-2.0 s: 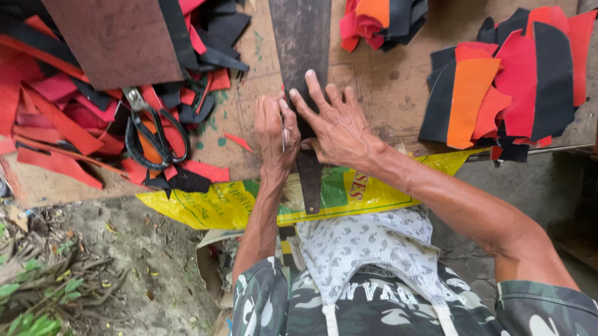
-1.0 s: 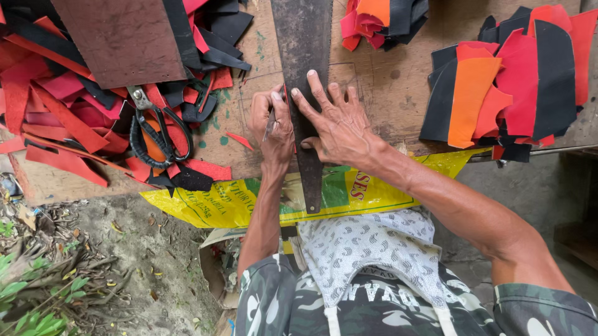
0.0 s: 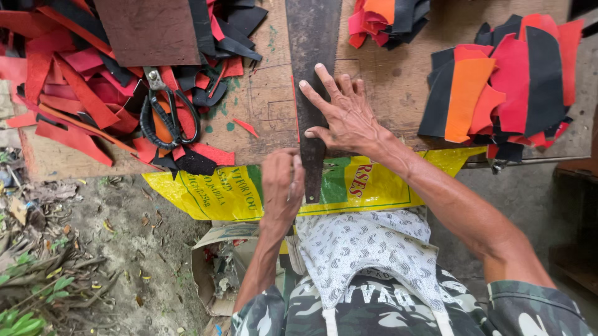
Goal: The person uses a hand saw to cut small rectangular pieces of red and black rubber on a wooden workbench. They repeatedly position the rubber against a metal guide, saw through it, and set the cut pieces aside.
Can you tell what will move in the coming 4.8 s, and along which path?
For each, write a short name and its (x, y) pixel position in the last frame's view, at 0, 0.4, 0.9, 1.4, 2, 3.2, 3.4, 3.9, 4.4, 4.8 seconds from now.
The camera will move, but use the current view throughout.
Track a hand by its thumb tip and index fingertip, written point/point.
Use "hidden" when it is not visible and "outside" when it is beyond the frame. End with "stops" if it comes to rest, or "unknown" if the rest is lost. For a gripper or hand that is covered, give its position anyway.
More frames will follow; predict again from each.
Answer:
metal hand saw blade: (313, 58) (311, 49) (266, 52) (272, 50) (281, 56) (311, 63) (312, 61) (312, 63) (278, 65) (301, 64)
small cutter blade: (281, 146) (276, 172) (213, 174) (214, 171) (235, 170) (297, 182) (291, 186) (276, 195) (258, 206) (289, 183)
red and black tapered rubber piece: (297, 105) (297, 105) (315, 107) (322, 106) stops
left hand: (295, 160)/(294, 156) (305, 179)/(306, 177) (227, 169)/(239, 175) (230, 168)/(243, 172) (255, 170)/(265, 167) (312, 174)/(318, 169) (313, 173)/(317, 166) (315, 174)/(314, 161) (285, 192)/(286, 177) (309, 172)/(312, 165)
right hand: (310, 137)/(306, 85) (346, 100)/(346, 77) (308, 121)/(345, 68) (356, 127)/(360, 68) (380, 102)/(379, 66) (350, 107)/(351, 74) (315, 129)/(310, 98) (314, 125)/(309, 97) (347, 122)/(349, 78) (348, 122)/(350, 81)

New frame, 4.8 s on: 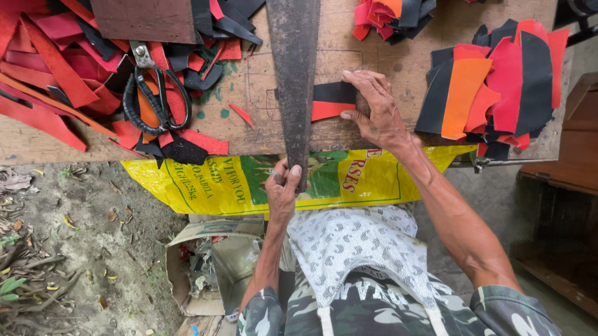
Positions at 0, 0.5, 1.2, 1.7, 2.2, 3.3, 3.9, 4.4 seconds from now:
metal hand saw blade: (294, 56) (301, 53) (300, 44) (300, 44) (300, 44) (300, 44) (297, 42) (246, 31)
small cutter blade: (278, 176) (268, 162) (249, 136) (266, 115) (285, 131) (288, 153) hidden hidden
left hand: (299, 166)/(302, 159) (304, 167)/(305, 157) (259, 121)/(258, 108) (275, 94)/(275, 96) (286, 106)/(285, 100) (288, 126)/(287, 118) (303, 163)/(306, 165) (247, 141)/(246, 149)
right hand: (342, 117)/(347, 74) (335, 110)/(335, 76) (299, 120)/(296, 90) (300, 120)/(295, 88) (299, 118)/(295, 87) (299, 117)/(293, 88) (359, 98)/(363, 67) (352, 98)/(368, 77)

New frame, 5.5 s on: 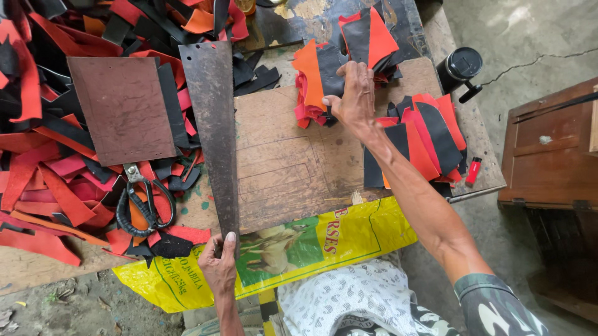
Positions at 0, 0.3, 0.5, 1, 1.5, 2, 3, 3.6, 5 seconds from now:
metal hand saw blade: (217, 135) (219, 137) (221, 137) (216, 158) (265, 153) (267, 160) (270, 165) (269, 164) (268, 158)
small cutter blade: hidden hidden (221, 248) hidden hidden hidden hidden hidden (242, 213)
orange and black jagged rubber piece: (320, 73) (320, 72) (316, 77) (284, 182) (276, 191) (274, 194) stops
left hand: (230, 235)/(231, 241) (233, 236)/(233, 244) (233, 236)/(233, 245) (234, 242)/(234, 244) (282, 254)/(286, 252) (289, 249)/(293, 253) (290, 249)/(291, 245) (289, 250)/(291, 246) (247, 192)/(251, 189)
right hand: (326, 99)/(343, 69) (327, 99)/(345, 55) (336, 88)/(342, 74) (310, 193)/(306, 174) (301, 195)/(294, 181) (298, 199)/(293, 185) (281, 221)/(267, 185) (281, 222)/(266, 186) (284, 221)/(266, 180)

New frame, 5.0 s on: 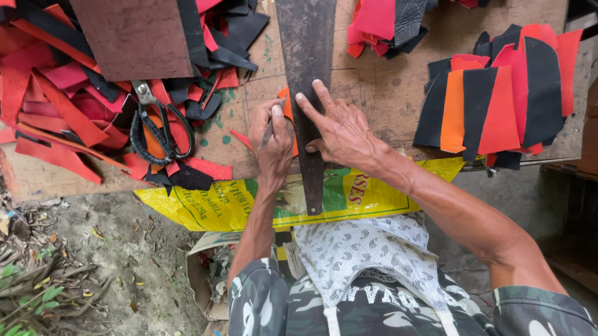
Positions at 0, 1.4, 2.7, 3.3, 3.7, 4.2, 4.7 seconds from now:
metal hand saw blade: (307, 63) (307, 63) (307, 63) (307, 63) (307, 63) (307, 63) (246, 83)
small cutter blade: (266, 133) (293, 170) (276, 127) (292, 161) (299, 189) (243, 191) (187, 192)
left hand: (275, 107)/(280, 104) (294, 146)/(294, 144) (279, 100)/(283, 94) (292, 135)/(291, 128) (297, 160)/(296, 159) (269, 203)/(271, 186) (211, 189)/(215, 189)
right hand: (313, 148)/(300, 95) (314, 148)/(299, 95) (311, 148)/(299, 94) (313, 144)/(298, 92) (311, 143)/(298, 90) (329, 128)/(326, 106) (337, 126)/(328, 105)

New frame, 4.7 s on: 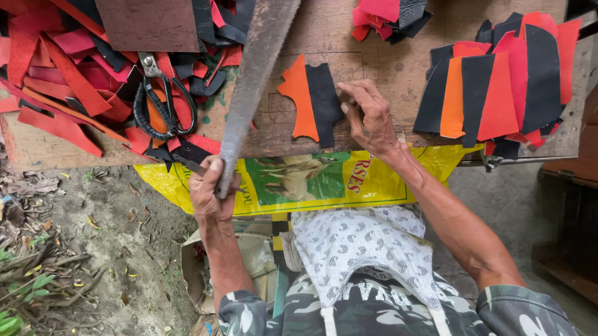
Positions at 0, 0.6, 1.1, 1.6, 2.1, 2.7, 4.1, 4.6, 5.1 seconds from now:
metal hand saw blade: (259, 56) (255, 54) (253, 53) (253, 53) (254, 49) (259, 55) (325, 52) (326, 55) (328, 62)
small cutter blade: (192, 165) (197, 156) (197, 150) (192, 147) (191, 147) (202, 150) (304, 165) (304, 166) (300, 160)
orange and black jagged rubber piece: (311, 100) (314, 96) (301, 95) (301, 95) (300, 97) (320, 114) (340, 98) stops
left hand: (216, 164)/(220, 165) (216, 157)/(221, 162) (217, 152)/(219, 158) (211, 147)/(215, 155) (212, 148)/(213, 157) (223, 151)/(224, 156) (323, 165)/(325, 167) (321, 158)/(323, 158) (317, 160)/(322, 162)
right hand: (347, 107)/(340, 84) (329, 87)/(333, 59) (354, 70)/(342, 56) (327, 114)/(339, 76) (324, 108)/(330, 90) (346, 146)/(357, 92) (371, 121)/(369, 71) (331, 119)/(327, 89) (326, 121)/(324, 94)

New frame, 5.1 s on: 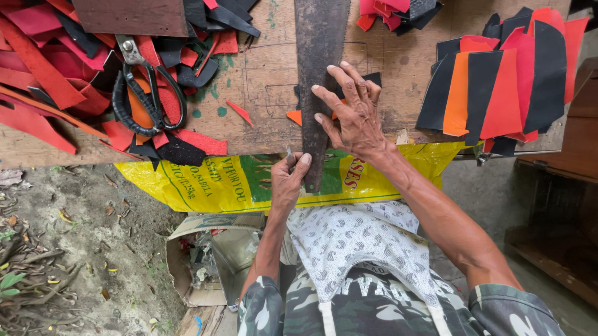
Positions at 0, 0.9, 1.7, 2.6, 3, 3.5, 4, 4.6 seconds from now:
small cutter blade: (290, 157) (287, 157) (252, 165) (290, 124) (294, 134) (297, 173) (281, 122) (292, 149)
left hand: (307, 157)/(312, 159) (305, 156)/(311, 158) (260, 145)/(258, 124) (297, 103)/(296, 103) (295, 107)/(296, 106) (297, 149)/(296, 148) (287, 95)/(290, 96) (294, 126)/(292, 124)
right hand: (318, 118)/(316, 90) (318, 117)/(315, 88) (313, 131)/(309, 90) stops

